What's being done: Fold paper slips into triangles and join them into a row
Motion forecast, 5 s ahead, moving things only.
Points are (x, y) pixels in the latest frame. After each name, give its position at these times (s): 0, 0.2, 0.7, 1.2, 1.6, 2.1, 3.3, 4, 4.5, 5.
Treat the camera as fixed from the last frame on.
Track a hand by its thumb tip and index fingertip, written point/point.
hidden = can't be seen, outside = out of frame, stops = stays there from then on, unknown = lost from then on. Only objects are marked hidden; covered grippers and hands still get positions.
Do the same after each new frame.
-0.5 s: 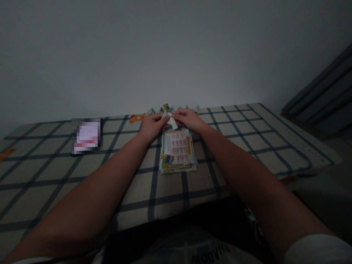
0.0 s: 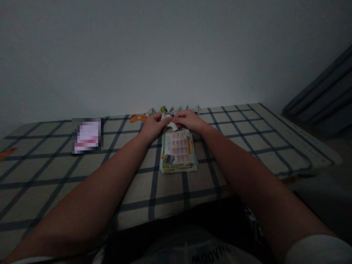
left hand: (171, 119)/(169, 123) (171, 117)/(169, 121) (168, 115)/(165, 120) (166, 113)/(163, 118) (170, 115)/(166, 117) (166, 110)/(164, 116) (170, 116)/(165, 123) (171, 117)/(165, 125) (170, 117)/(166, 120) (167, 114)/(163, 122)

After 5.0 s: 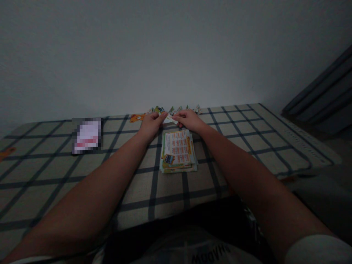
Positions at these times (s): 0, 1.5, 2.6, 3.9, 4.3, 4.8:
folded printed paper slip: (169, 120) (164, 119) (170, 118) (171, 112) (171, 115) (171, 119)
left hand: (167, 114)/(163, 122) (159, 106)/(158, 114) (170, 115)/(167, 122) (173, 119)/(171, 112) (172, 119)/(168, 106) (168, 119)/(168, 109)
right hand: (172, 118)/(174, 122) (170, 120)/(177, 128) (172, 114)/(177, 121) (173, 116)/(174, 116) (173, 116)/(175, 116) (176, 116)/(171, 113)

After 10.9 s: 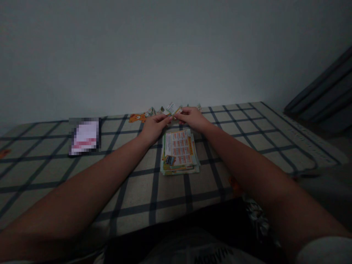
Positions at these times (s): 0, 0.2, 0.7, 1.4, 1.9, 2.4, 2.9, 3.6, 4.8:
folded printed paper slip: (172, 111) (172, 112) (170, 110) (171, 112) (170, 113) (171, 113) (171, 114) (170, 114) (171, 121)

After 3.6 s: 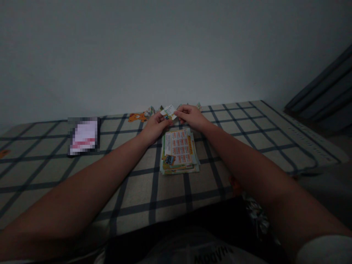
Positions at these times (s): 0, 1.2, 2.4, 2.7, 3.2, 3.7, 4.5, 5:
folded printed paper slip: (169, 113) (171, 120) (171, 115) (170, 114) (168, 114) (169, 116) (173, 117) (175, 120)
left hand: (174, 121)/(172, 118) (172, 116)/(174, 117) (170, 113)/(170, 111) (168, 112)/(170, 112) (168, 113)/(168, 110) (167, 112)/(169, 112) (174, 118)/(173, 114) (174, 118)/(173, 118)
right hand: (173, 113)/(178, 116) (173, 118)/(179, 120) (173, 113)/(180, 118) (174, 114)/(176, 113) (171, 119)/(170, 116) (171, 124)/(170, 121) (173, 112)/(174, 111) (173, 113)/(176, 114)

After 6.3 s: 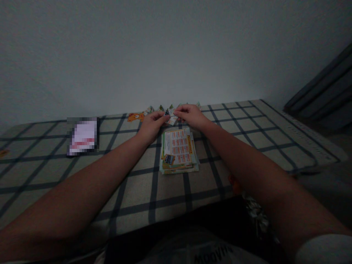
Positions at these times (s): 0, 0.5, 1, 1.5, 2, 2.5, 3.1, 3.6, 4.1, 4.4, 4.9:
folded printed paper slip: (172, 117) (171, 118) (173, 118) (174, 114) (175, 113) (176, 113) (172, 110) (170, 110) (173, 113) stops

